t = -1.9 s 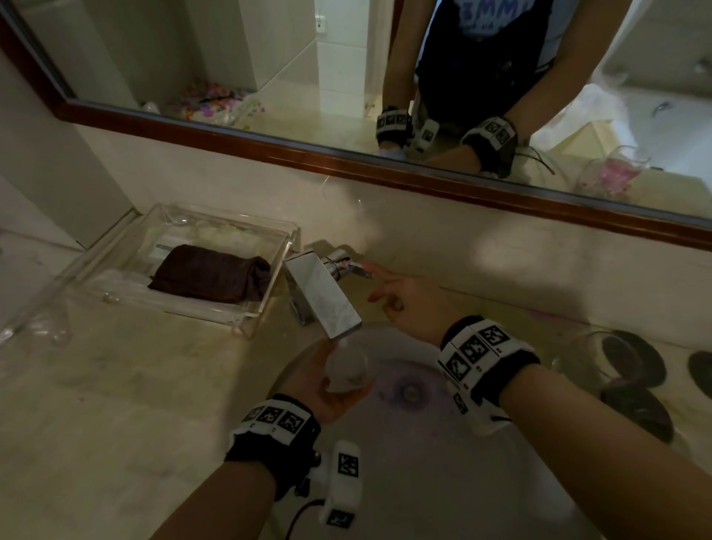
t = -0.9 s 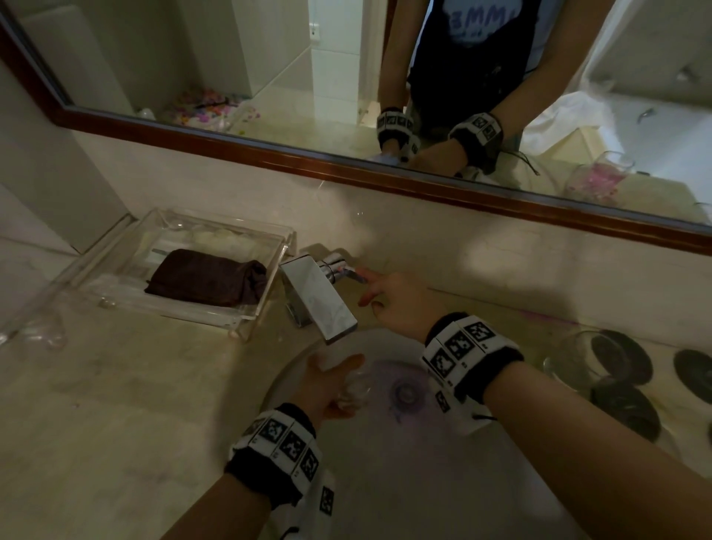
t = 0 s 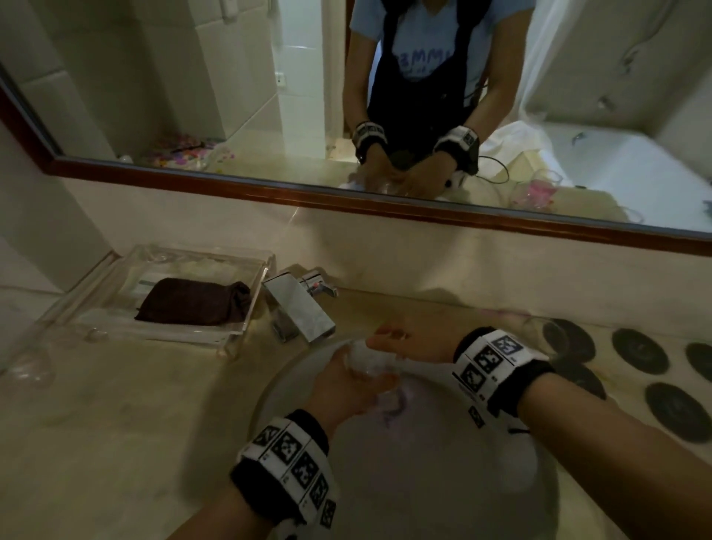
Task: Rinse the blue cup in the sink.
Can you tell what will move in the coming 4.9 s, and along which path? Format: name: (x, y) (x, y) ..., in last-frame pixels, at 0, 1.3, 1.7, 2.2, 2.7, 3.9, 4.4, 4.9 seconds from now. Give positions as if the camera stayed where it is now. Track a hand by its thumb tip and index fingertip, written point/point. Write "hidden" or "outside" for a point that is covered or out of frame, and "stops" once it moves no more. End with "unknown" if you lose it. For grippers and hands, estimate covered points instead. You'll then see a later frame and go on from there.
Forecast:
clear drinking glass: (373, 371) outside outside outside (620, 517) (620, 517) hidden hidden
glass cup with blue residue: hidden hidden outside outside outside (461, 381) (342, 397) (329, 375)
left hand: (391, 375)/(368, 352) outside outside outside (672, 415)/(684, 405) (493, 420)/(467, 342) (362, 423)/(337, 359) (361, 390)/(322, 351)
right hand: (368, 338)/(377, 341) outside outside outside outside (471, 411)/(461, 363) (354, 313)/(354, 288) (330, 287)/(325, 293)

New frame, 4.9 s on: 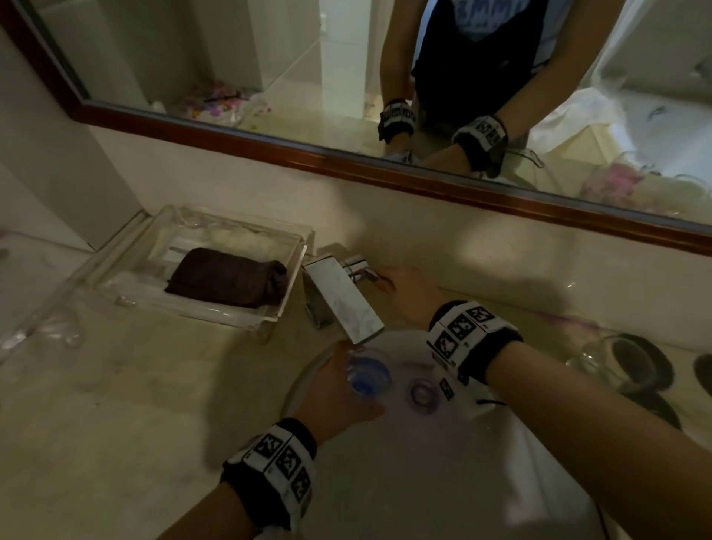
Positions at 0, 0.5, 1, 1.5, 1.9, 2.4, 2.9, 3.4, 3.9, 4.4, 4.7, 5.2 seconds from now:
glass cup with blue residue: (368, 375) (370, 369) (371, 383) (374, 389) (372, 387) (375, 391) (374, 393) (370, 385) (352, 384) (368, 370) (370, 370) (387, 397)
left hand: (407, 403)/(361, 345) (389, 393)/(359, 334) (392, 402)/(362, 351) (391, 390)/(359, 357) (390, 381)/(366, 373) (378, 347)/(373, 370) (385, 350)/(373, 371) (397, 366)/(347, 344) (335, 350)/(373, 366) (357, 341)/(379, 352) (362, 339)/(381, 351) (393, 355)/(375, 369)
right hand: (377, 278)/(369, 282) (385, 278)/(371, 274) (405, 329)/(380, 276) (407, 316)/(379, 281) (407, 316)/(379, 283) (407, 314)/(384, 294) (408, 314)/(384, 296) (407, 315)/(385, 300) (408, 313)/(386, 301) (408, 313)/(386, 299) (411, 311)/(388, 301) (404, 302)/(381, 291)

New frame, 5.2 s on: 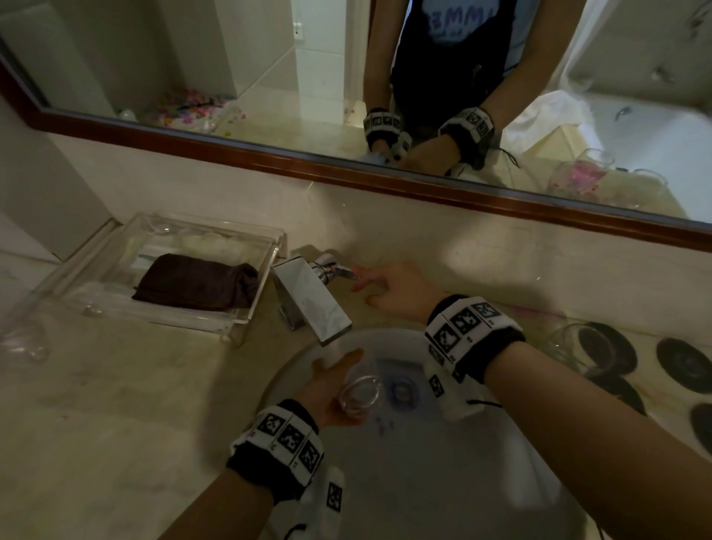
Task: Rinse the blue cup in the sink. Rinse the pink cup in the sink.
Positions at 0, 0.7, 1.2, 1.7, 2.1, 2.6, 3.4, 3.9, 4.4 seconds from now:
glass cup with blue residue: (359, 393) (363, 394) (405, 391) (543, 407) outside outside outside outside outside
left hand: (365, 352)/(350, 367) (367, 358)/(374, 390) (431, 377)/(382, 328) (573, 464)/(544, 358) outside outside outside outside (620, 500)/(655, 515)
right hand: (373, 298)/(350, 289) (365, 310)/(347, 296) (386, 346)/(399, 351) (544, 425)/(539, 393) outside outside outside outside outside

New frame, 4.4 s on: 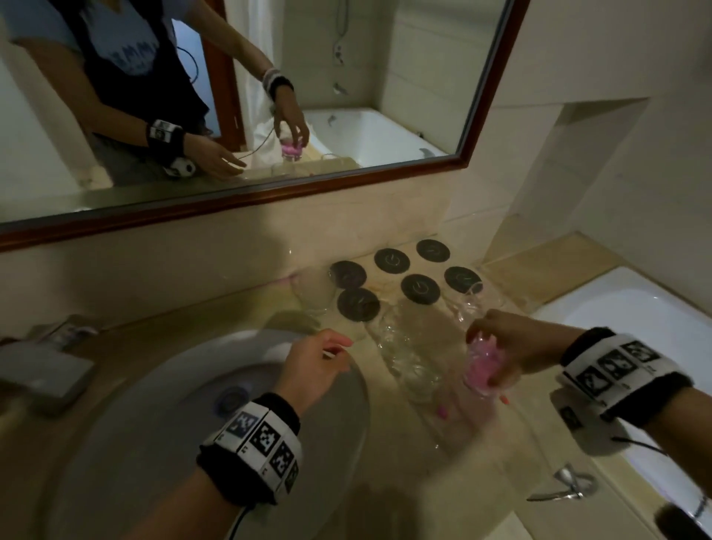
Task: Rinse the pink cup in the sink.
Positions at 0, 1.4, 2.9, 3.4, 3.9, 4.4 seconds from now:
glass cup with pink residue: (485, 365) (142, 426) (146, 435) (151, 433) (160, 440) (154, 427)
left hand: (346, 354)/(354, 347) (151, 419)/(109, 391) (134, 402)/(120, 415) (115, 386)/(144, 404) (117, 407)/(141, 413) (114, 388)/(133, 387)
right hand: (483, 384)/(461, 337) (87, 331)/(60, 333) (121, 349)/(91, 341) (120, 337)/(96, 339) (115, 335)/(96, 339) (112, 338)/(96, 342)

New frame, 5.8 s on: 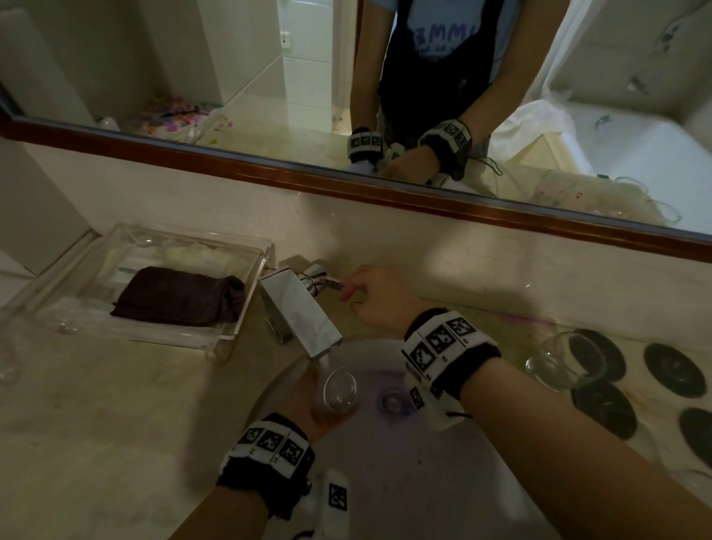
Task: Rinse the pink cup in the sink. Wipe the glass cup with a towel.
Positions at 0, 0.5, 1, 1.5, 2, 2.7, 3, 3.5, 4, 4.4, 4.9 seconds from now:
glass cup with pink residue: (337, 390) (357, 411) (403, 421) (519, 500) outside outside outside outside hidden hidden hidden
left hand: (334, 362)/(338, 356) (354, 366)/(366, 376) (429, 406)/(383, 355) (523, 517)/(497, 389) (596, 507)/(615, 455) (661, 533)/outside (629, 510)/(677, 527) (641, 472)/(683, 491) (370, 306)/(385, 297) (183, 279)/(200, 264) (187, 307)/(162, 282)
right hand: (356, 305)/(342, 301) (359, 315)/(340, 317) (396, 363)/(401, 373) (472, 486)/(482, 417) outside outside outside outside (487, 394)/(483, 389) (381, 337)/(378, 335) (356, 297)/(353, 300)

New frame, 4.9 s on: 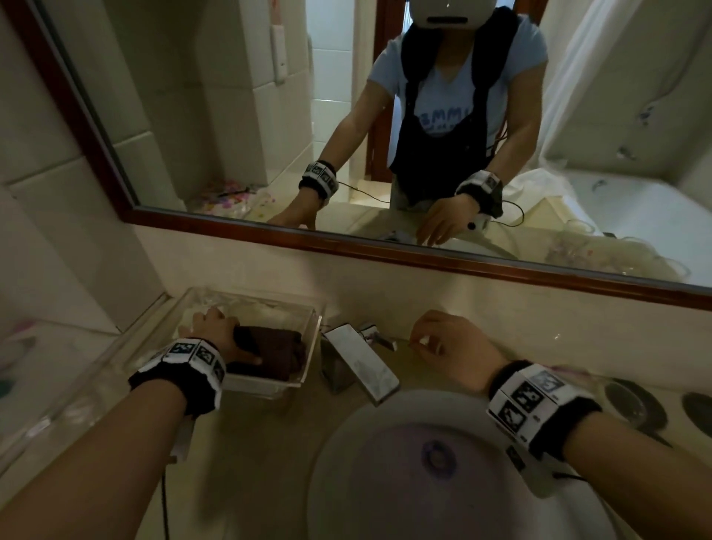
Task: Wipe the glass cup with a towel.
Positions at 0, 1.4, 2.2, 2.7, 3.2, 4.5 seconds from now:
clear glass tumbler: hidden (602, 408) (620, 378) (661, 346) outside outside
dark brown towel: (263, 351) outside outside outside hidden hidden
left hand: (258, 358)/(234, 337) (639, 444)/(586, 372) (676, 413)/(637, 355) outside/(703, 304) outside outside
right hand: (413, 346)/(410, 349) outside outside outside/(704, 362) outside outside

